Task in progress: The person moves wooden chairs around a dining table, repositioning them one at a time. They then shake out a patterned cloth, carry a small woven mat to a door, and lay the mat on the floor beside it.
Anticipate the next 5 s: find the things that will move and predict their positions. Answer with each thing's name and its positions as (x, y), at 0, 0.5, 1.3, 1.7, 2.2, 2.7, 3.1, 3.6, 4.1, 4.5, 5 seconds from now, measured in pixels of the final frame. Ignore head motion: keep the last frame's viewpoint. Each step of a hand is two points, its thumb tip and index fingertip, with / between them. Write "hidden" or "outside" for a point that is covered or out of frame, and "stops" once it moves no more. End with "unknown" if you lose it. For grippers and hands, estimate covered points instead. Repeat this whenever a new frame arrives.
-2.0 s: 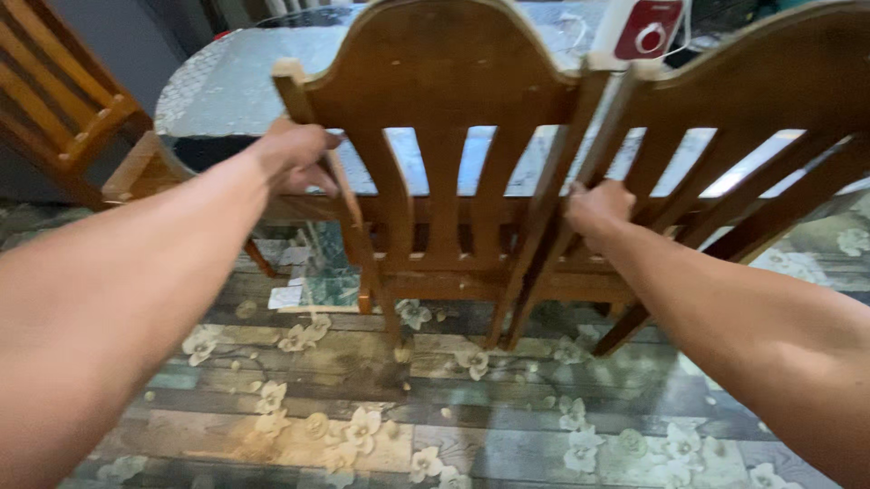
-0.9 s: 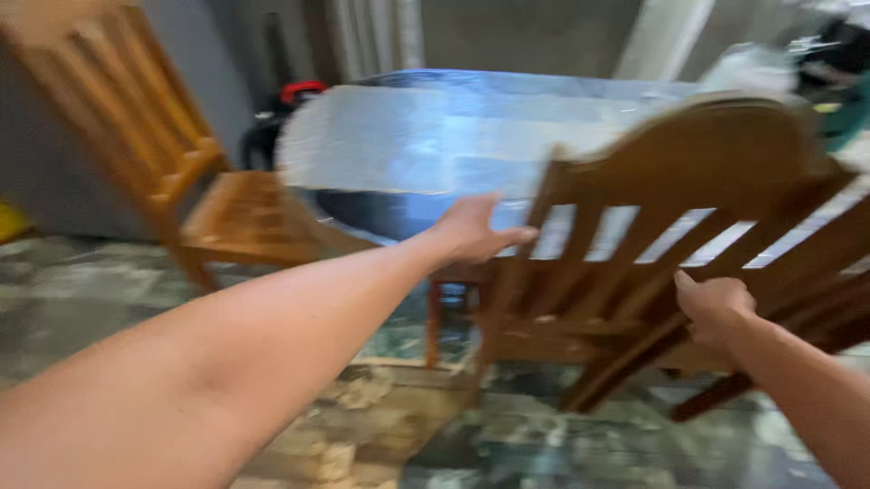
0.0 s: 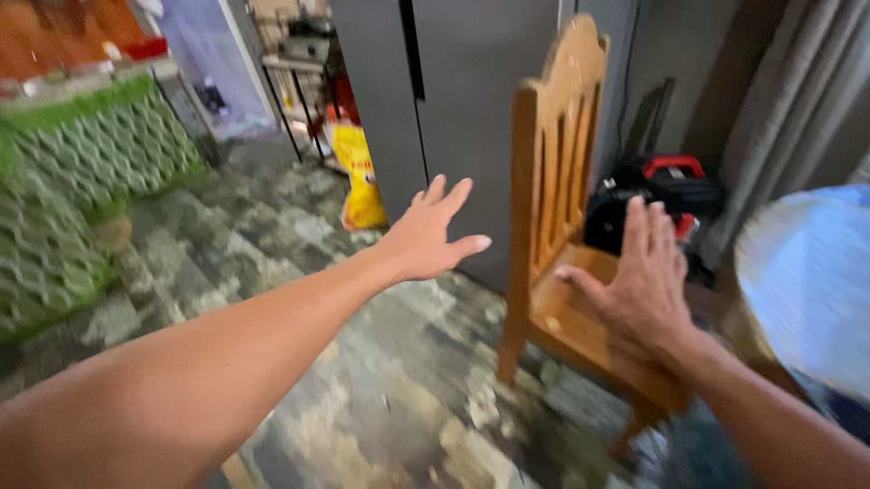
wooden slat-back chair: (557, 211) (557, 211) (473, 137) (499, 136) (504, 134) (535, 177) (535, 195) (563, 175) (567, 179) (564, 183) (558, 181)
left hand: (484, 244)/(466, 177) (478, 170)/(481, 116) (468, 115)/(496, 89) (534, 93)/(563, 76) (569, 58)/(585, 80) (595, 78)/(605, 101) (616, 76)/(618, 100) (659, 60)/(667, 83) (666, 79)/(674, 99) (663, 86)/(666, 106) (667, 108)/(674, 123)
right hand: (563, 273)/(642, 197) (553, 172)/(633, 114) (495, 143)/(518, 109) (501, 145)/(517, 106) (501, 143)/(521, 150) (507, 142)/(534, 182) (484, 136)/(509, 189) (514, 132)/(523, 175) (557, 117)/(550, 148) (548, 131)/(529, 156) (498, 138)/(491, 160)

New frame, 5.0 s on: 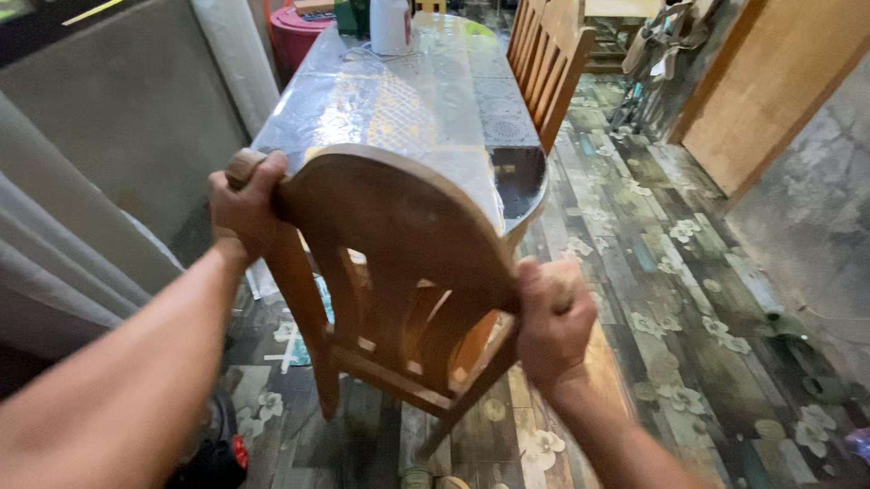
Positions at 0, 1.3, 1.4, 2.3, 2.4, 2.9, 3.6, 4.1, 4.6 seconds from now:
wooden slat-back chair: (391, 302) (376, 271) (373, 270) (365, 261) stops
left hand: (286, 164)/(285, 174) (245, 170)/(249, 191) (248, 179)/(247, 200) (228, 126)/(235, 163) (232, 134)/(236, 166) (291, 130)/(275, 134) (347, 178)/(335, 147) (360, 182)/(346, 153) (227, 120)/(236, 147)
right hand: (531, 267)/(532, 291) (482, 173)/(487, 195) (484, 172)/(492, 199) (459, 137)/(468, 161) (463, 134)/(470, 167) (421, 164)/(458, 148) (405, 210)/(445, 164) (428, 222)/(460, 190) (486, 145)/(481, 170)

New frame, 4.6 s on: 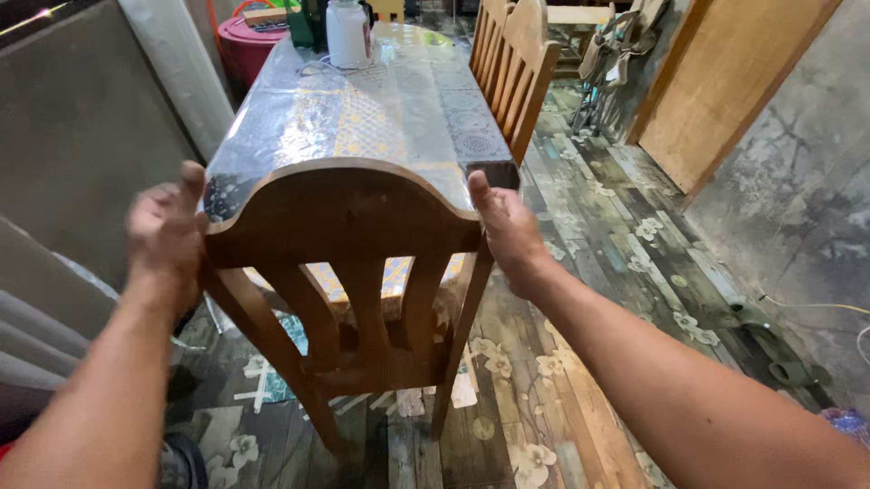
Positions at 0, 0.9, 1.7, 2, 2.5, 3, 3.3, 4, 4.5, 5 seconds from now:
wooden slat-back chair: (364, 299) (250, 286) hidden hidden hidden hidden hidden hidden hidden hidden
left hand: (197, 167)/(208, 193) (378, 344)/(338, 328) (656, 161)/(629, 110) (658, 110)/(628, 73) (601, 51)/(586, 68) (575, 29)/(557, 22) (550, 6)/(533, 0) outside outside outside
right hand: (483, 176)/(475, 198) (527, 244)/(529, 227) (691, 163)/(709, 125) (686, 104)/(704, 75) (648, 59)/(645, 56) (606, 23)/(611, 29) (584, 3)/(588, 8) outside outside outside

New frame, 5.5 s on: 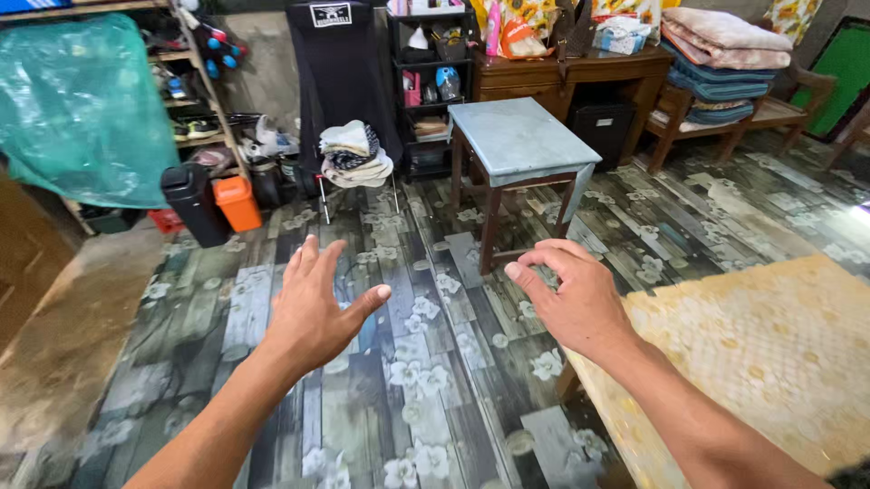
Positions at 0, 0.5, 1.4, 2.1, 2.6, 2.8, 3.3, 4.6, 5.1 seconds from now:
quilted patchwork mat: (359, 174) (359, 174) (359, 174) (359, 174) (359, 174) (359, 174) (359, 174) (411, 134) (397, 143)
stack of folded cloths: (353, 152) (353, 152) (353, 152) (353, 152) (353, 152) (353, 152) (353, 152) (388, 122) (410, 160)
left hand: (384, 297)/(337, 243) (415, 135)/(390, 107) (476, 60)/(466, 41) (459, 62)/(443, 49) (409, 66)/(392, 57) (397, 78)/(382, 74) (397, 128)/(382, 128) (374, 122)/(387, 136) (379, 156)/(378, 169)
right hand: (514, 267)/(526, 259) (501, 132)/(512, 133) (545, 58)/(553, 63) (517, 46)/(525, 43) (444, 51)/(446, 50) (425, 73)/(429, 80) (416, 127)/(419, 140) (388, 114)/(390, 117) (385, 142)/(391, 141)

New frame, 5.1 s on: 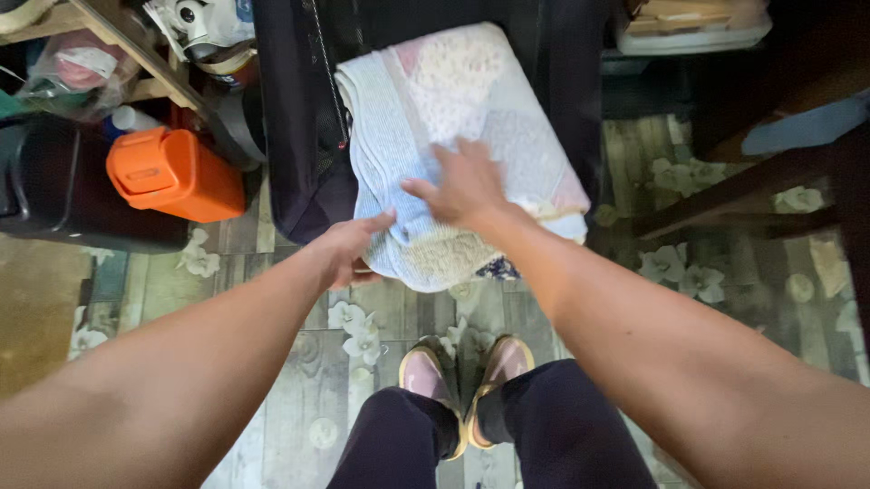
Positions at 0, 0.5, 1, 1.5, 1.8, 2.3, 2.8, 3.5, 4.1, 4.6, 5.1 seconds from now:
quilted patchwork mat: (455, 149) (457, 146) (457, 161) (460, 285) outside hidden hidden hidden hidden hidden hidden
left hand: (390, 217)/(389, 237) (420, 203)/(378, 208) (419, 178)/(364, 158) (502, 70)/(527, 27) unknown
right hand: (410, 189)/(437, 151) (459, 240)/(478, 175) (505, 156)/(497, 132) (656, 95)/(635, 85) unknown

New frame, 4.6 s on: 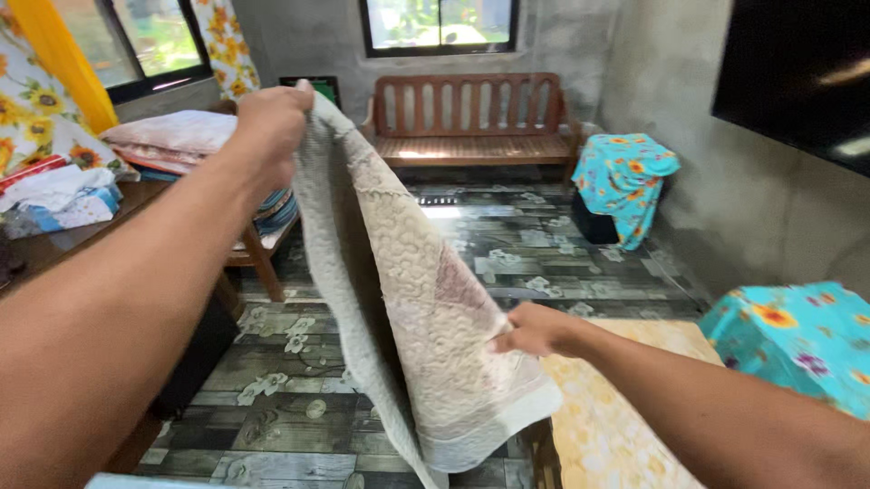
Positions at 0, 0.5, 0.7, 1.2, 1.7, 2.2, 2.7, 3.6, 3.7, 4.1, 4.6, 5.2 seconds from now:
quilted patchwork mat: (415, 299) (386, 236) (371, 233) (359, 184) (359, 166) (330, 173) (267, 162) (277, 145) (289, 142) (385, 158) (389, 174) (352, 177)
left hand: (313, 87)/(320, 102) (240, 90)/(253, 99) (228, 96)/(242, 102) (251, 119)/(251, 124) (264, 126)/(264, 127) (241, 97)/(243, 98) (182, 31)/(178, 40) (210, 21)/(196, 44) (223, 15)/(207, 37) (302, 48)/(295, 89) (435, 268)/(457, 319) (435, 275)/(426, 326)
right hand: (495, 346)/(496, 337) (483, 159)/(494, 165) (452, 145)/(462, 147) (422, 97)/(429, 99) (416, 85)/(426, 87) (401, 133)/(399, 130) (267, 111)/(273, 119) (242, 127)/(249, 138) (246, 124)/(249, 137) (340, 98)/(315, 103) (333, 90)/(334, 104) outside

